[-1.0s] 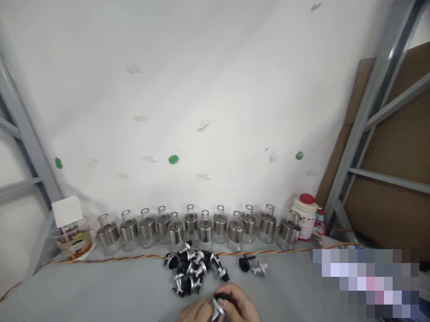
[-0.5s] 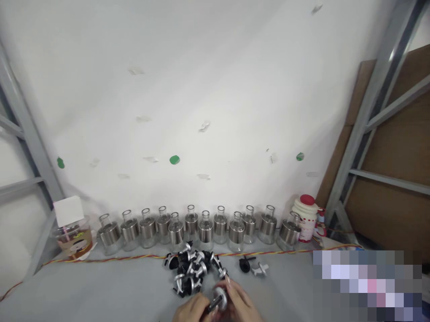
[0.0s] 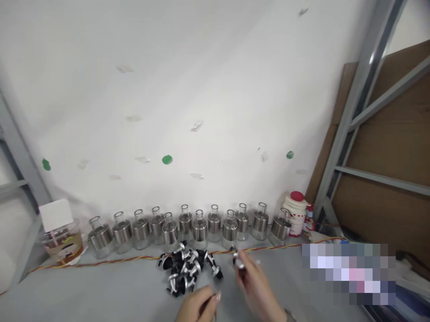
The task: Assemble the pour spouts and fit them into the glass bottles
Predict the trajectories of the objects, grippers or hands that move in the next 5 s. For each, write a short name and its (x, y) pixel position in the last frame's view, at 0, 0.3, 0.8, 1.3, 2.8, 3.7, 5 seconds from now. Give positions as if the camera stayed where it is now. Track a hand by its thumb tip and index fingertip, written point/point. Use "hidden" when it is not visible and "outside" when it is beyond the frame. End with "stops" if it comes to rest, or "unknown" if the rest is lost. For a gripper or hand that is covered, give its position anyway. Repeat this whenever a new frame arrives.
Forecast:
black and silver pour spout: (238, 261) (253, 249) (247, 250) (238, 264) (234, 270) (234, 263) (237, 261)
left hand: (219, 293)/(216, 317) (229, 266)/(229, 267) (227, 261)/(228, 262) (241, 267)/(237, 251) (227, 268)/(230, 272) (229, 254)/(231, 269) (234, 246)/(234, 265)
right hand: (238, 254)/(236, 261) (257, 241)/(254, 249) (248, 246)/(245, 251) (233, 269)/(230, 259) (235, 257)/(229, 255) (239, 257)/(234, 268) (240, 256)/(237, 264)

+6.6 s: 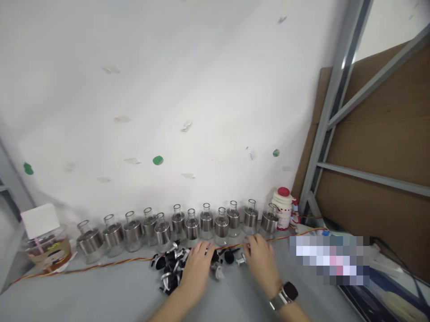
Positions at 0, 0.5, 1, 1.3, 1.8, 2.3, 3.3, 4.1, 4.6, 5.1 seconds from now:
black and silver pour spout: (217, 267) (213, 268) (209, 269) (203, 278) (202, 291) (204, 297) (231, 253) stops
black and silver pour spout: hidden hidden hidden hidden hidden hidden hidden (218, 288) (228, 257) hidden
left hand: (203, 260)/(216, 247) (202, 259)/(210, 251) (204, 278)/(210, 263) (199, 288)/(199, 277) (198, 285)/(198, 290) (199, 284)/(194, 297) (213, 254)/(218, 245) (212, 268)/(214, 278) (213, 243)/(214, 253) (193, 263)/(192, 254)
right hand: (245, 246)/(242, 245) (232, 266)/(224, 259) (214, 275)/(212, 263) (209, 275)/(209, 273) (204, 315)/(199, 285) (210, 314)/(201, 294) (235, 258)/(229, 247) (218, 298)/(212, 278) (231, 263)/(230, 258) unknown

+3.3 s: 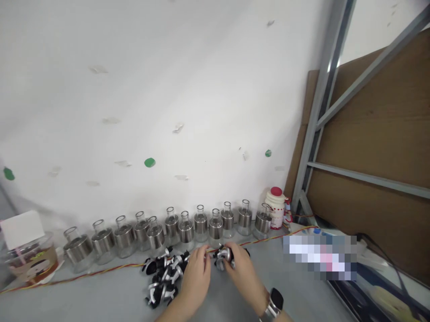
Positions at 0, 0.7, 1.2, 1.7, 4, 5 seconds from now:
black and silver pour spout: hidden (211, 291) (222, 259) hidden (249, 255) (249, 255)
left hand: (207, 256)/(212, 247) (206, 271)/(208, 282) (207, 245)/(208, 255) (187, 267)/(185, 257) (188, 316)/(191, 311) (210, 274)/(215, 271)
right hand: (228, 259)/(222, 249) (212, 301)/(206, 281) (225, 265)/(223, 260) unknown

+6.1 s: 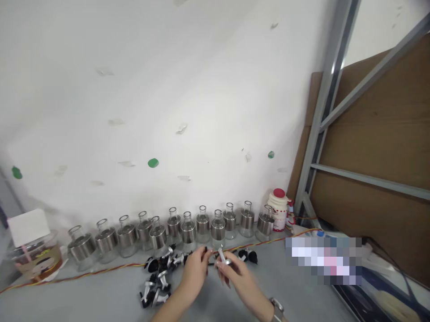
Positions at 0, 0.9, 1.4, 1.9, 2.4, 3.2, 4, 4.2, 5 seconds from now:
black and silver pour spout: (222, 258) (215, 270) (223, 270) (223, 269) (265, 237) (230, 248) stops
black and silver pour spout: hidden hidden hidden hidden hidden hidden (251, 237) (222, 260) (219, 270)
round black spout cap: hidden hidden hidden (224, 272) (215, 286) hidden hidden hidden hidden
left hand: (211, 246)/(212, 257) (211, 263)/(216, 264) (222, 260)/(224, 272) (220, 260)/(223, 272) (211, 280)/(214, 282) (204, 275)/(210, 263) (209, 273)/(211, 257) (215, 276)/(216, 265) (208, 260)/(219, 268)
right hand: (218, 263)/(216, 264) (219, 260)/(218, 261) (225, 256)/(229, 253) (226, 256)/(231, 251) (261, 231)/(259, 237) (248, 250)/(248, 252) (245, 239)/(244, 238) (224, 253)/(225, 259) (219, 273)/(219, 273)

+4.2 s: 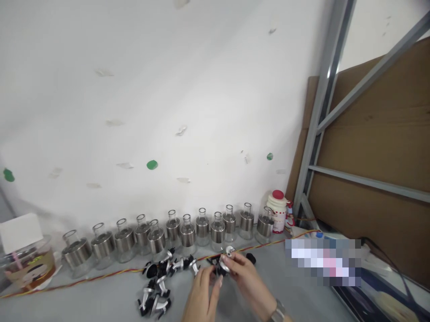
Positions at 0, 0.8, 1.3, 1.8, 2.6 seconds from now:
black and silver pour spout: (223, 264) (220, 275) (241, 248) hidden hidden
round black spout cap: hidden hidden (214, 285) (220, 297) hidden
left hand: (217, 281)/(217, 269) (209, 264)/(220, 273) (210, 283)/(213, 283) (193, 271)/(197, 258) (179, 273)/(192, 278)
right hand: (225, 257)/(226, 262) (221, 278)/(220, 278) (241, 244)/(245, 257) (243, 248)/(239, 238) (218, 268)/(216, 266)

